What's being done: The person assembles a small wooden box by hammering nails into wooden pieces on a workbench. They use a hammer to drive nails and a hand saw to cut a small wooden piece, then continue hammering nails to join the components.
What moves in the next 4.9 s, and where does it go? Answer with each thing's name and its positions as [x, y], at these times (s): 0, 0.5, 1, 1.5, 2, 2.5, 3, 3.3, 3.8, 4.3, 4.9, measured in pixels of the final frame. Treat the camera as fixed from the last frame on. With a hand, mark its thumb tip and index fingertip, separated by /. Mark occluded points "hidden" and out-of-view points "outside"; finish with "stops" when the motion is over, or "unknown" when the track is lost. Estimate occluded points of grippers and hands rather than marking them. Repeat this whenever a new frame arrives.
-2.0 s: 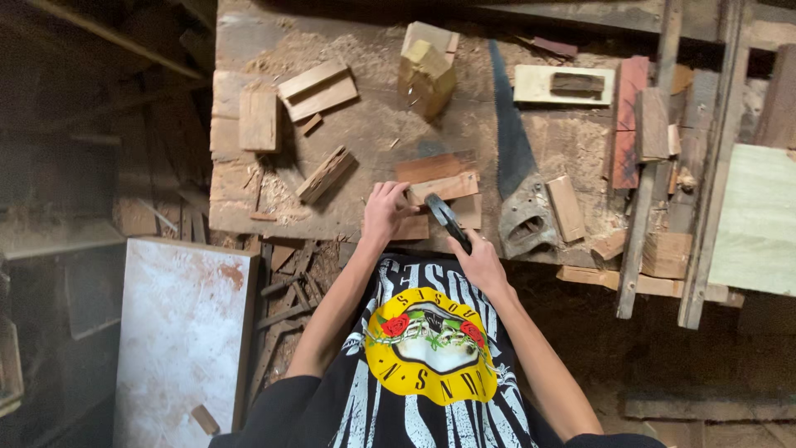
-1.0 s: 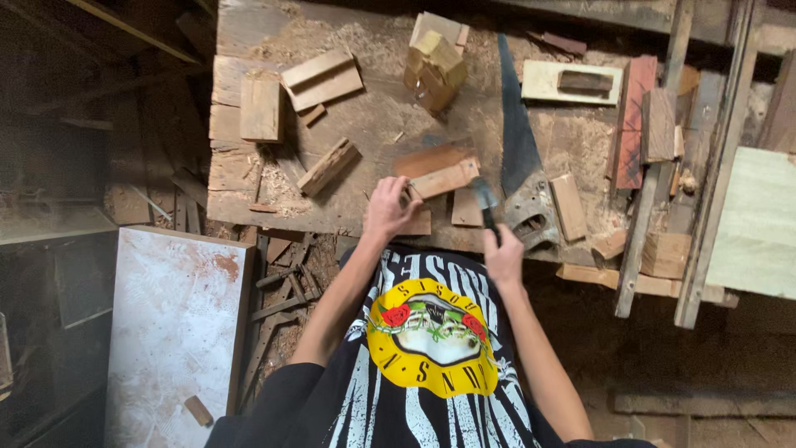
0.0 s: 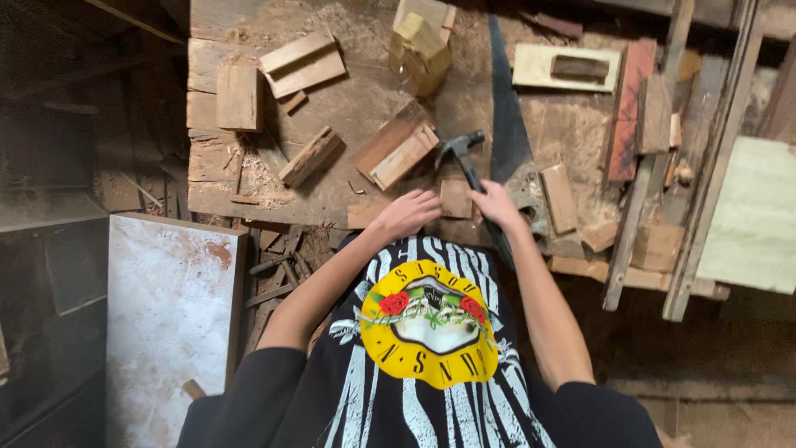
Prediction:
claw hammer with black handle: [475, 183] [486, 222] [476, 216] [470, 225] [465, 221] [460, 220] [473, 222] [477, 226] [476, 225] [472, 221] [472, 216]
small square wooden piece: [455, 199] [455, 185] [444, 186] [449, 178] [448, 175] [461, 179] [451, 173] [455, 182] [457, 182] [465, 182] [470, 181]
left hand: [425, 220]/[436, 214] [429, 211]/[441, 194] [435, 211]/[433, 202] [425, 208]/[441, 177] [428, 209]/[438, 179] [435, 210]/[435, 187] [428, 198]/[446, 187] [430, 201]/[459, 172] [436, 199]/[457, 178] [438, 196]/[457, 176] [442, 207]/[450, 190]
right hand: [465, 192]/[470, 196] [483, 237]/[492, 230] [472, 227]/[480, 221] [467, 239]/[477, 231] [460, 238]/[468, 225] [460, 244]/[472, 223] [470, 243]/[477, 224] [469, 244]/[472, 223] [471, 244]/[479, 221] [470, 249]/[483, 221] [474, 252]/[485, 218]

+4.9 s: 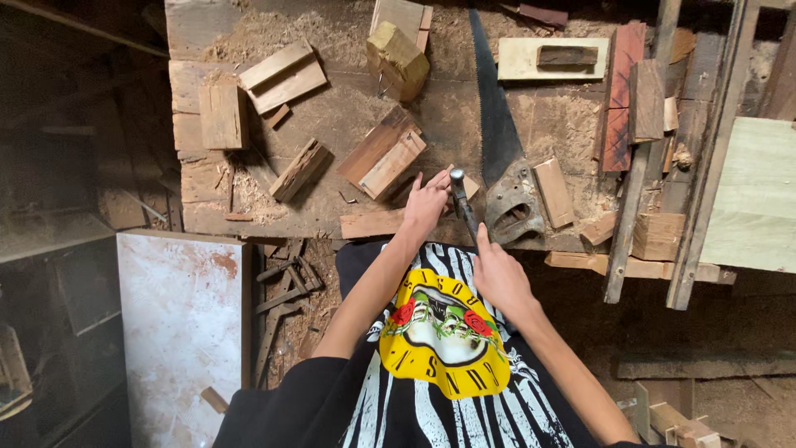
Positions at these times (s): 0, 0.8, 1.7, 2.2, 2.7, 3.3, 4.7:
claw hammer with black handle: [470, 221] [486, 234] [473, 226] [479, 226] [492, 231] [484, 234] [478, 233]
small square wooden piece: [465, 187] [450, 196] [460, 184] [462, 183] [451, 190] [458, 181] [440, 192]
left hand: [442, 209]/[450, 191] [433, 202]/[455, 181] [445, 206]/[460, 180] [445, 213]/[455, 186] [438, 199]/[454, 178] [443, 199]/[451, 179] [430, 218]/[435, 179]
right hand: [475, 258]/[484, 222] [479, 256]/[484, 240] [480, 260]/[488, 245] [487, 255]/[492, 239] [490, 252]/[497, 241] [484, 255]/[493, 243] [473, 256]/[476, 256]

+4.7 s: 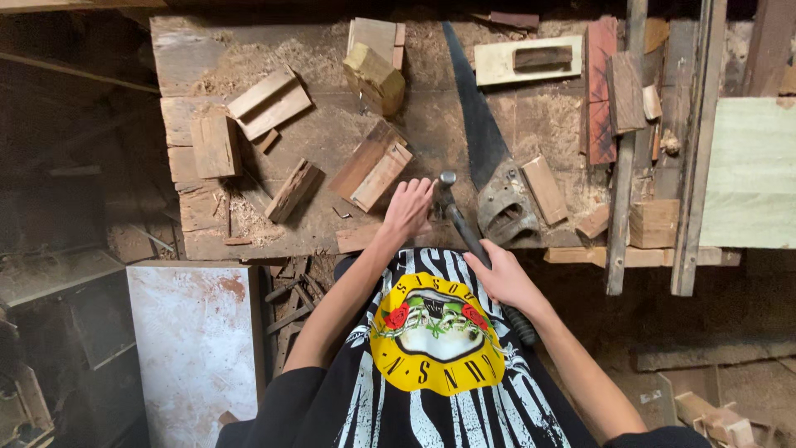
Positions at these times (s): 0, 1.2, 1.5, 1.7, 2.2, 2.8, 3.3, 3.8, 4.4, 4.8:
claw hammer with black handle: [469, 235] [466, 230] [468, 222] [464, 229] [464, 240] [467, 241] [461, 249] [456, 247] [459, 230] [470, 231]
small square wooden piece: [433, 198] [432, 212] [425, 197] [426, 197] [423, 200] [423, 211] [422, 220] [428, 215] [416, 191] [418, 198]
left hand: [425, 225]/[427, 186] [437, 217]/[435, 204] [422, 217]/[422, 174] [416, 209]/[421, 166] [420, 210]/[427, 174] [418, 223]/[433, 189] [421, 233]/[427, 209] [424, 228]/[436, 200] [418, 215]/[411, 170] [412, 216]/[417, 176]
right hand: [465, 258]/[470, 258] [459, 250]/[462, 252] [458, 243]/[466, 248] [460, 251]/[464, 252] [459, 260]/[464, 263] [467, 264]/[474, 266] [465, 274]/[471, 269] [467, 272]/[478, 263] [455, 254]/[461, 255] [470, 248]/[475, 253]

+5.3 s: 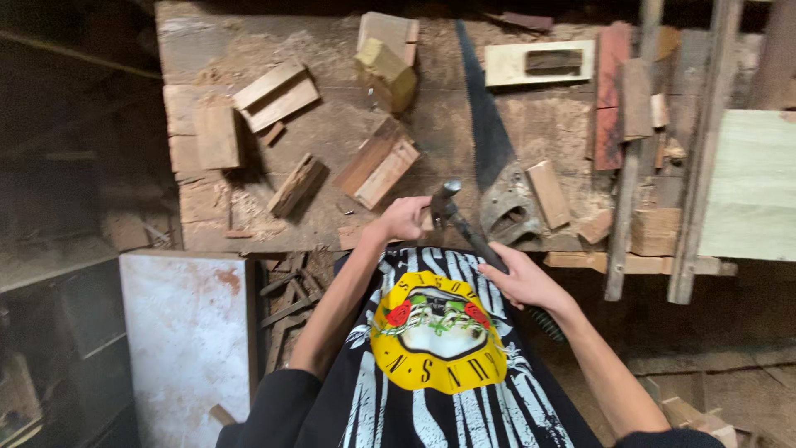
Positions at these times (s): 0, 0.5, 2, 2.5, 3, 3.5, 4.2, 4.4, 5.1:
claw hammer with black handle: [479, 244] [474, 250] [490, 221] [467, 208] stops
small square wooden piece: [427, 218] [429, 212] [427, 190] [426, 193] [424, 202] [431, 204] [433, 200] [428, 207] [411, 208]
small metal nail: hidden hidden hidden hidden hidden [443, 201] [467, 206] [457, 169] hidden
left hand: [423, 236]/[438, 207] [430, 225]/[439, 193] [436, 205]/[426, 164] [434, 216]/[419, 162] [432, 223]/[427, 173] [428, 221]/[437, 184] [437, 220]/[427, 169] [430, 229]/[427, 187] [409, 212]/[406, 202]
right hand: [478, 268]/[482, 268] [471, 267]/[475, 261] [484, 235]/[487, 237] [465, 222]/[477, 217] [457, 217]/[471, 213] [443, 209]/[446, 220] [467, 207]/[468, 206] [462, 176]/[465, 174] [505, 193]/[530, 180]

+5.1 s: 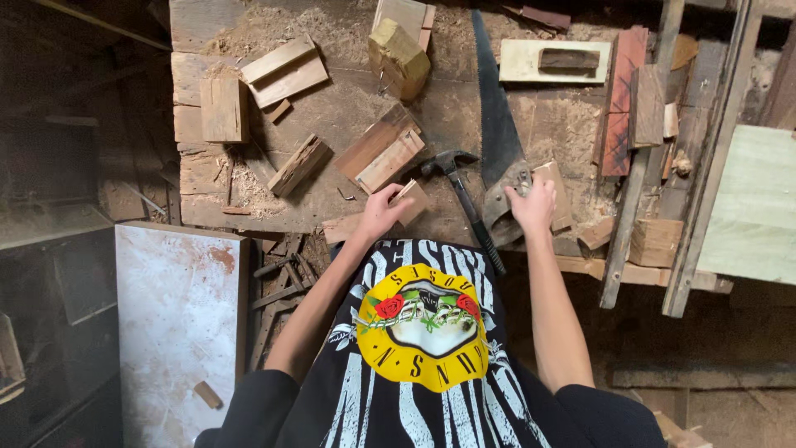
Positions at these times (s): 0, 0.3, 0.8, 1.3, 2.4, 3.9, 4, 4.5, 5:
hand saw: [500, 133] [509, 136] [501, 184] [482, 238] [389, 188] [385, 175] [382, 176] [398, 196] [382, 164]
small square wooden piece: [412, 202] [410, 194] [417, 193] [423, 203] [420, 195] [415, 186] stops
right hand: [506, 191]/[533, 179] [517, 188]/[531, 174] [520, 248]/[527, 233] [503, 299]/[513, 287] [448, 242]/[461, 225] [442, 232]/[453, 221] [433, 223]/[444, 212] [454, 252]/[465, 241] [433, 225]/[446, 212]

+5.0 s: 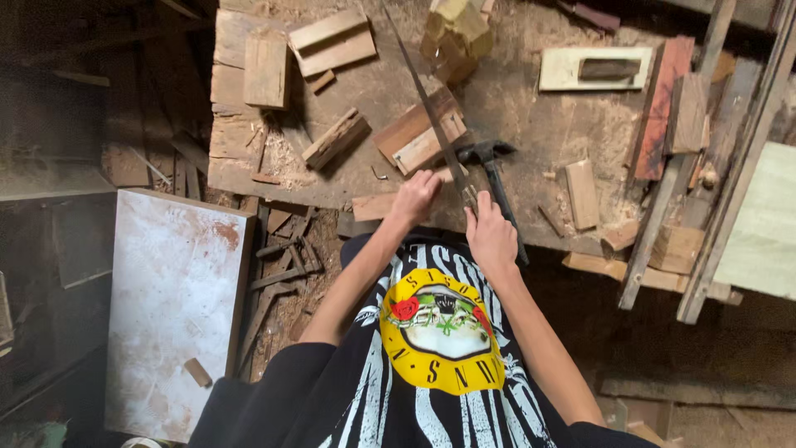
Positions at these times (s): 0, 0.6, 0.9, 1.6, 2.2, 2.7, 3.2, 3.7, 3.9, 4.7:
hand saw: [442, 137] [451, 140] [445, 148] [446, 165] [455, 179] [456, 180] [461, 175] [451, 170] [455, 178] [453, 189]
right hand: [465, 212]/[478, 200] [472, 213]/[485, 202] [469, 215]/[481, 203] [479, 232]/[488, 215] [486, 254]/[496, 236] [490, 258]/[499, 239] [496, 247]/[505, 236] [475, 233]/[486, 221] [485, 251]/[495, 240] [482, 257]/[493, 236]

